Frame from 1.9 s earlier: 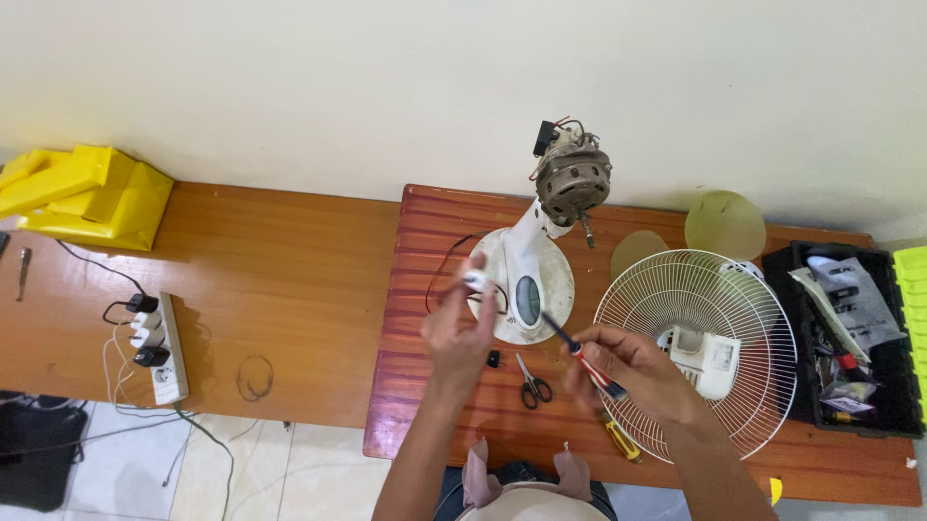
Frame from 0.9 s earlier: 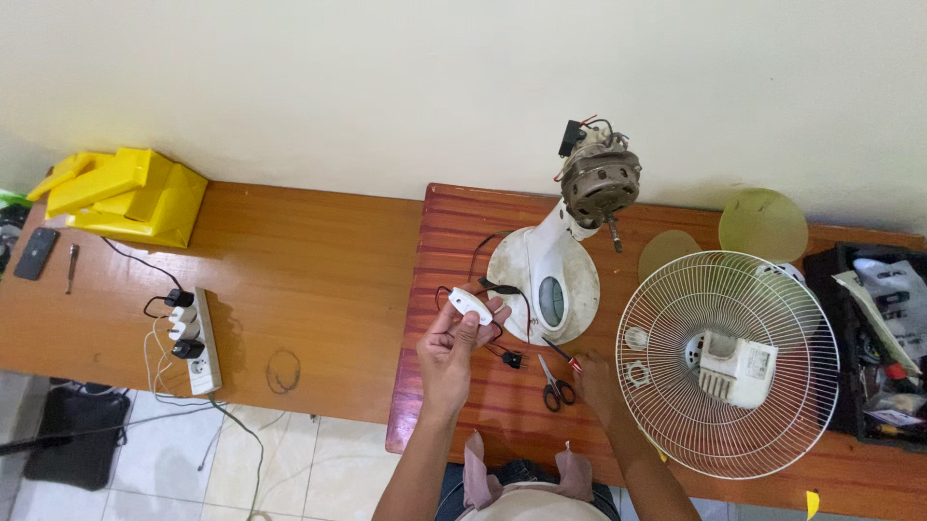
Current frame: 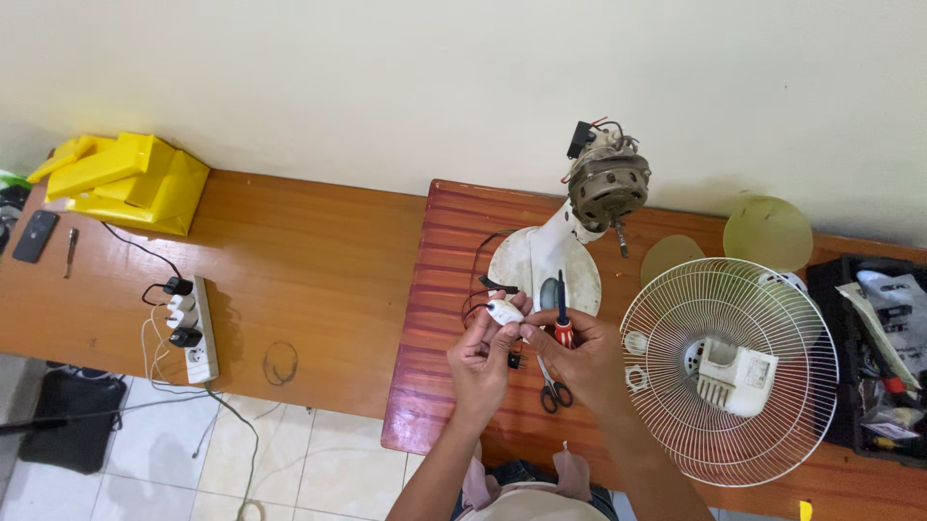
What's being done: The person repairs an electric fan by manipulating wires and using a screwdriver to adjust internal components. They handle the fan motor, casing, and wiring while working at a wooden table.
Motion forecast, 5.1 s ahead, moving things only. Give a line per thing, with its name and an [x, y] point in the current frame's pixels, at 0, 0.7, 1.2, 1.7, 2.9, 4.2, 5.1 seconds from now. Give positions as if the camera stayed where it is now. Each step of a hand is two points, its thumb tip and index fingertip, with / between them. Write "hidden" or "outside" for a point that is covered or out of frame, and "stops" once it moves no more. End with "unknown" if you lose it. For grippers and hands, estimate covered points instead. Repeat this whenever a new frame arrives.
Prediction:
white inline cord switch: [505, 313] [510, 310] [509, 307] [509, 308] [494, 317] [479, 305] [480, 300]
red and black screwdriver: [563, 327] [565, 328] [566, 335] [558, 339] [563, 326] [560, 357] [552, 337]
left hand: [511, 325]/[504, 291] [518, 325]/[510, 291] [515, 320]/[509, 286] [514, 325]/[508, 290] [508, 338]/[489, 292] [492, 318]/[464, 279] [491, 310]/[468, 274]
right hand: [528, 334]/[529, 325] [530, 331]/[530, 323] [528, 334]/[532, 322] [527, 335]/[537, 321] [552, 351]/[550, 308] [548, 372]/[559, 338] [541, 357]/[557, 326]

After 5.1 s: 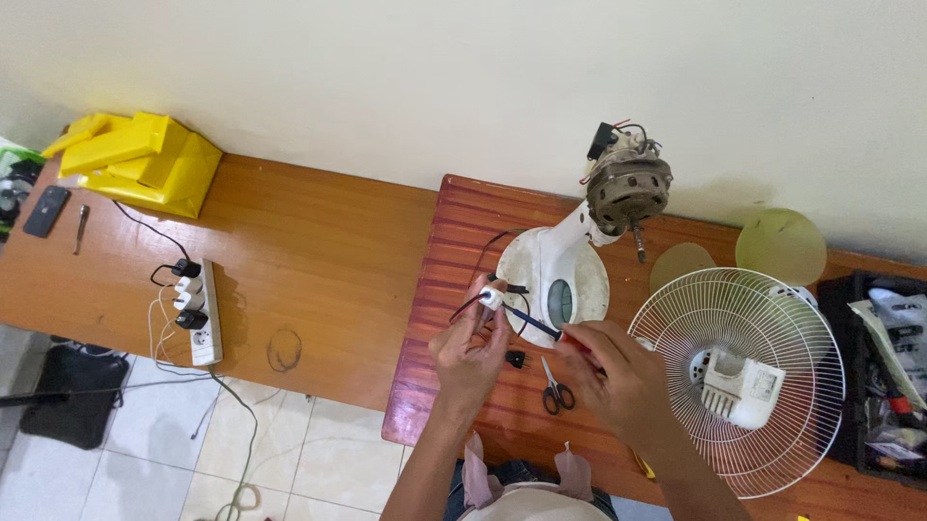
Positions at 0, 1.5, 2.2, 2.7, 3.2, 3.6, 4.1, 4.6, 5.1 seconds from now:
white inline cord switch: [491, 298] [510, 302] [508, 311] [512, 309] [506, 303] [502, 307] [513, 312] [512, 315] [501, 332]
red and black screwdriver: [562, 339] [573, 356] [568, 356] [562, 365] [560, 357] [590, 359] [582, 346] [585, 357] [581, 369]
left hand: [501, 308]/[480, 272] [518, 312]/[504, 281] [514, 317]/[505, 291] [518, 319]/[509, 292] [519, 319]/[503, 282] [516, 324]/[502, 288] [519, 324]/[513, 306] [516, 326]/[510, 305] [498, 341]/[504, 303]
right hand: [550, 358]/[567, 327] [567, 367]/[576, 342] [558, 347]/[551, 344] [567, 354]/[545, 348] [562, 364]/[552, 352] [579, 377]/[580, 342] [599, 388]/[580, 352] [586, 362]/[565, 350] [534, 382]/[544, 336]

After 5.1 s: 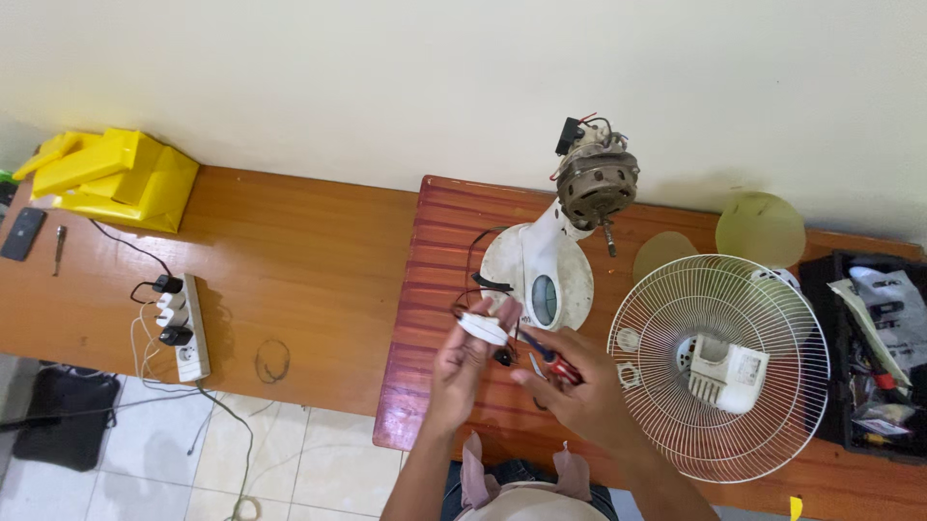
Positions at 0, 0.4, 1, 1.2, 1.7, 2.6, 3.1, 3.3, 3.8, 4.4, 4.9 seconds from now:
white inline cord switch: [484, 329] [452, 324] [425, 366] [430, 377] [443, 406] stops
red and black screwdriver: [555, 362] [550, 330] [555, 344] [569, 343] stops
black plug with cord: [503, 356] [503, 356] [503, 356] [503, 356] [512, 339] [509, 330] [438, 298] [368, 305] [270, 331] [189, 340] [208, 343]
white power strip: [187, 327] [187, 327] [187, 327] [187, 327] [187, 327] [187, 327] [187, 327] [164, 331] [205, 316] stops
left hand: [482, 338]/[487, 300] [453, 326]/[455, 319] [435, 360]/[413, 351] [434, 356]/[432, 322] [485, 372]/[484, 345] [405, 332]/[403, 320] [234, 368]/[197, 368] [214, 370]/[172, 369] [341, 363]/[344, 336] [228, 346]/[223, 346] [241, 351]/[236, 346]
right hand: [520, 377]/[528, 331] [550, 340]/[546, 313] [560, 368]/[567, 354] [563, 367]/[571, 350] [554, 351]/[554, 339] [520, 338]/[534, 319] [477, 313]/[490, 298] [427, 321]/[432, 302] [346, 359]/[341, 343] [441, 364]/[448, 346] [443, 369]/[453, 348]

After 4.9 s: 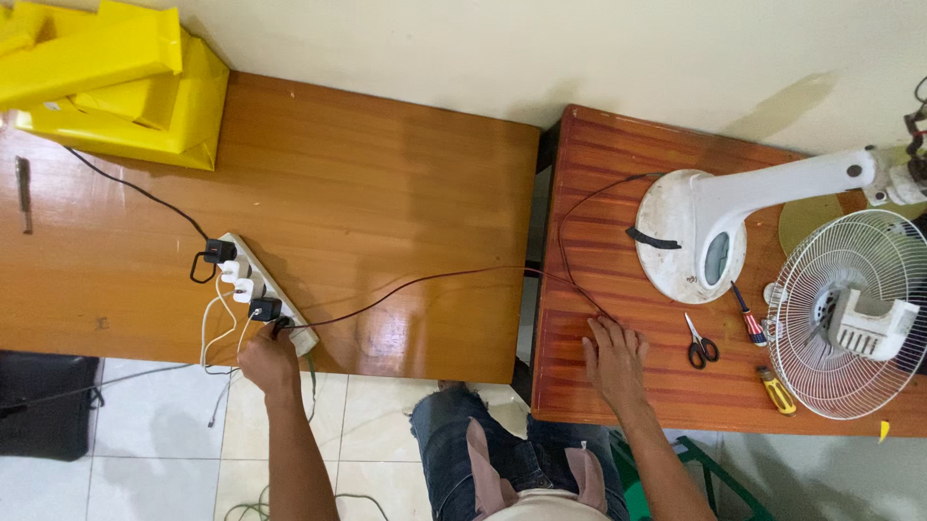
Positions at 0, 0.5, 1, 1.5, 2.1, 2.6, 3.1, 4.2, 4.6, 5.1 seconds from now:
red and black screwdriver: [749, 316] [749, 316] [749, 316] [749, 316] [783, 317] [835, 324] [907, 353] hidden hidden hidden
black plug with cord: [280, 327] [277, 326] [316, 323] [615, 307] [598, 299] stops
white fan stand with exposed motor: [811, 178] [811, 178] [811, 178] [811, 178] [811, 178] [811, 178] [834, 184] [825, 206] [849, 204] [838, 219]
left hand: [285, 328]/[277, 322] [286, 328]/[276, 324] [323, 329]/[310, 326] [603, 311]/[587, 299] [630, 291]/[612, 276] [814, 380]/[808, 369] [825, 445]/[820, 432] [880, 166]/[755, 156] [896, 181]/[841, 157] [869, 215]/[788, 173]
right hand: [585, 340]/[593, 317] [588, 341]/[594, 321] [589, 345]/[593, 328] [642, 342]/[646, 325] [734, 329]/[733, 320] [759, 306]/[760, 295] [831, 187]/[855, 162] [919, 166]/[854, 157] [907, 179]/[864, 163] [915, 208]/[856, 175]

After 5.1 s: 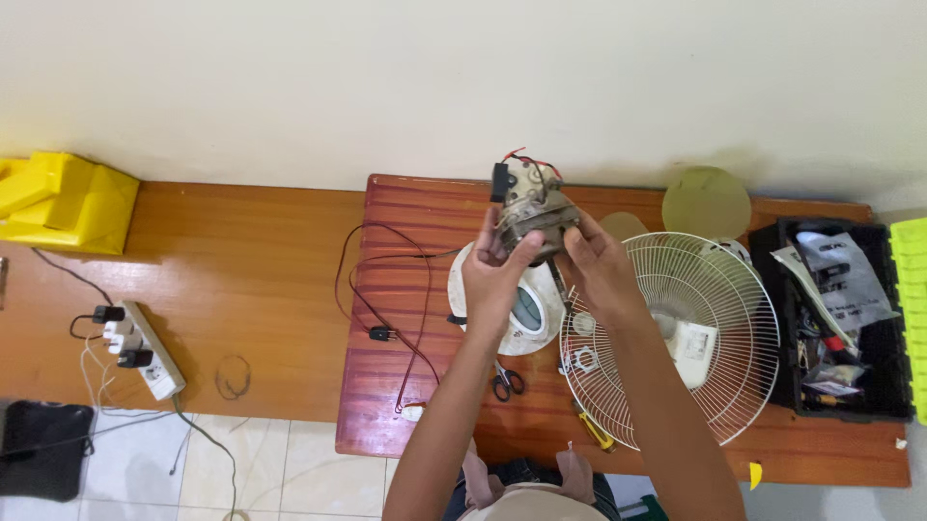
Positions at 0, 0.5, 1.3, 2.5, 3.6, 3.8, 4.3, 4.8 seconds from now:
white cup-shaped motor cover: [691, 352] [691, 352] [626, 352] [431, 339] [452, 353] [457, 356] [453, 364] [453, 364]
thin white rod: hidden hidden hidden hidden [620, 364] [622, 382] [784, 435] [761, 417]
left hand: [535, 237]/[499, 205] [564, 336]/[560, 331] [612, 389]/[581, 322] [401, 339]/[422, 324] [448, 339]/[416, 349] [457, 343]/[410, 347] [528, 357]/[517, 337] [562, 356]/[552, 340]
right hand: [570, 226]/[555, 199] [686, 328]/[743, 312] [663, 421]/[682, 309] [543, 374]/[557, 357] [614, 358]/[613, 353] [616, 384]/[612, 377] [777, 436]/[772, 438] [738, 418]/[756, 409]

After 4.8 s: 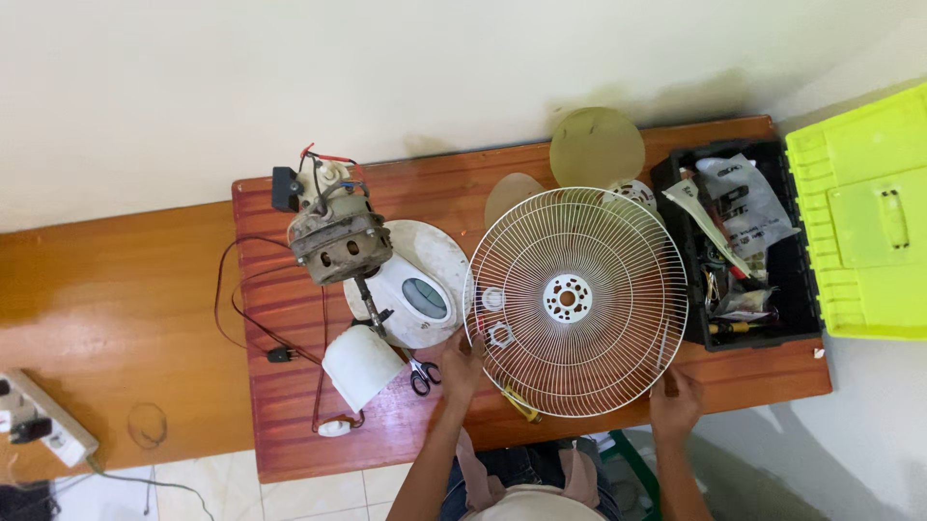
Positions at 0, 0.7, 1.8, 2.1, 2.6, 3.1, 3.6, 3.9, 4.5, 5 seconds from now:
white fan stand with exposed motor: [359, 258] [359, 258] [359, 258] [359, 258] [359, 258] [359, 258] [359, 258] [366, 259] [337, 243] [269, 225]
white wire fan guard: [574, 301] [525, 303] [529, 290] [566, 264] [692, 231] [713, 230] stops
round white perforated motor plate: [629, 201] [635, 209] [648, 307] [685, 332] [784, 378] [707, 338] [603, 373] [580, 314] [557, 372] [550, 363]
translucent green fan blade: [574, 200] [616, 192] [582, 204] [582, 204] [582, 204] [582, 204] [582, 204] [582, 204] [543, 254] [519, 242]
left hand: [480, 334]/[469, 319] [428, 394]/[419, 376] [433, 376]/[428, 363] [458, 352]/[454, 337] [589, 301]/[585, 289] [642, 328]/[624, 301] [392, 291]/[342, 295] [347, 260]/[330, 246] [345, 251]/[310, 234] [330, 220]/[278, 219]
right hand: [653, 363]/[668, 351] [651, 256]/[667, 234] [660, 314]/[660, 297] [696, 343]/[701, 331] [779, 392]/[792, 383] [713, 355]/[725, 337] [616, 363]/[608, 349] [591, 290]/[571, 287] [560, 353]/[546, 348] [559, 347]/[541, 348]

